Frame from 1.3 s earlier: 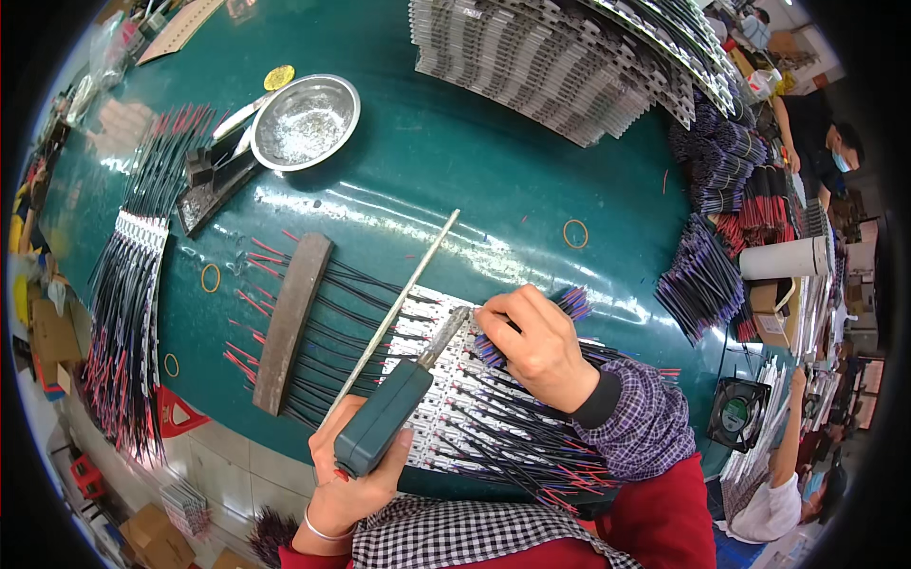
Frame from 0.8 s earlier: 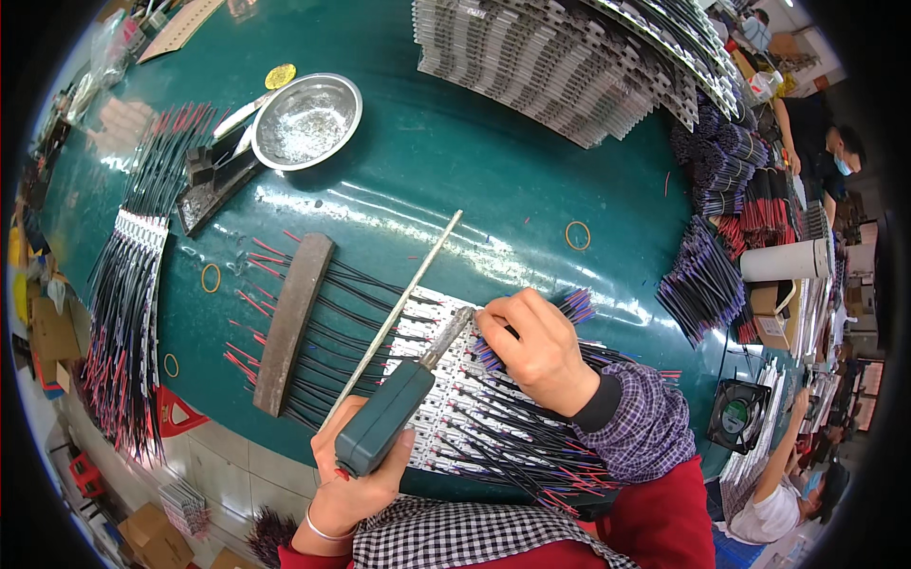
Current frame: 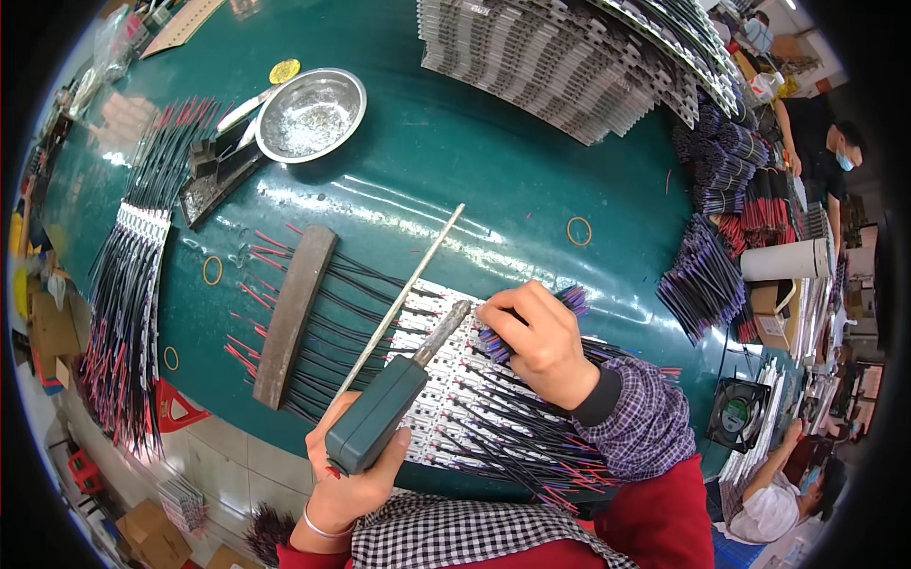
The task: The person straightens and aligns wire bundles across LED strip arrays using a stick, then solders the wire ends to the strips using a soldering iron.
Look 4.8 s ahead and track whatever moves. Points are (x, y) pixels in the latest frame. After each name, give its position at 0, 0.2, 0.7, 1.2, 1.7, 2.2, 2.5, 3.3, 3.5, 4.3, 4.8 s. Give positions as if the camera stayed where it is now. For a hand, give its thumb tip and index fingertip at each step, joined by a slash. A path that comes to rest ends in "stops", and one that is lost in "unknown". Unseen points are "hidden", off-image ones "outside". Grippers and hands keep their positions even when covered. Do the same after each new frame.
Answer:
dark green soldering gun: (386, 403) (392, 399) (378, 406) (388, 404) (388, 400) (352, 411) (356, 414) (385, 414) (390, 414) (379, 419) (385, 422)
handful of purple-tipped black wires: (532, 323) (533, 323) (533, 325) (533, 324) (532, 327) (551, 334) (540, 347) (536, 346) stops
left hand: (404, 436)/(392, 413) (406, 432)/(396, 413) (397, 440)/(387, 420) (402, 436)/(392, 413) (400, 432)/(392, 413) (381, 448)/(359, 417) (386, 448)/(365, 418) (400, 441)/(389, 422) (401, 442)/(392, 427) (395, 448)/(384, 427) (397, 449)/(388, 434)
right hand: (504, 332)/(491, 315) (500, 334)/(489, 314) (497, 335)/(487, 314) (497, 333)/(488, 315) (493, 337)/(486, 316) (519, 340)/(504, 304) (511, 343)/(487, 297) (496, 349)/(485, 325) stops

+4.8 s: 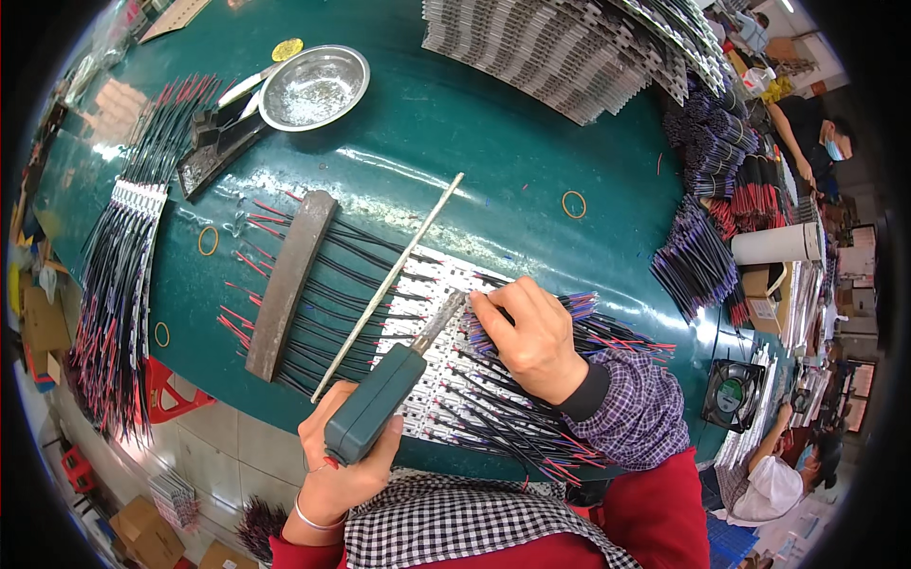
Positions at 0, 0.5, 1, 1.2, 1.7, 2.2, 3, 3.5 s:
dark green soldering gun: (383, 393) (381, 384) (387, 385) (387, 386) (326, 399) (335, 397) (380, 401) (363, 406)
left hand: (395, 421)/(386, 405) (394, 415)/(384, 401) (395, 414)/(388, 403) (395, 417)/(386, 405) (362, 437)/(325, 391) (367, 434)/(341, 394) (389, 429)/(385, 413) (381, 435)/(372, 411)
right hand: (490, 321)/(483, 297) (495, 319)/(483, 298) (495, 317)/(484, 299) (490, 318)/(484, 300) (503, 324)/(491, 294) (507, 333)/(477, 302) (489, 337)/(482, 314) (501, 333)/(476, 311)

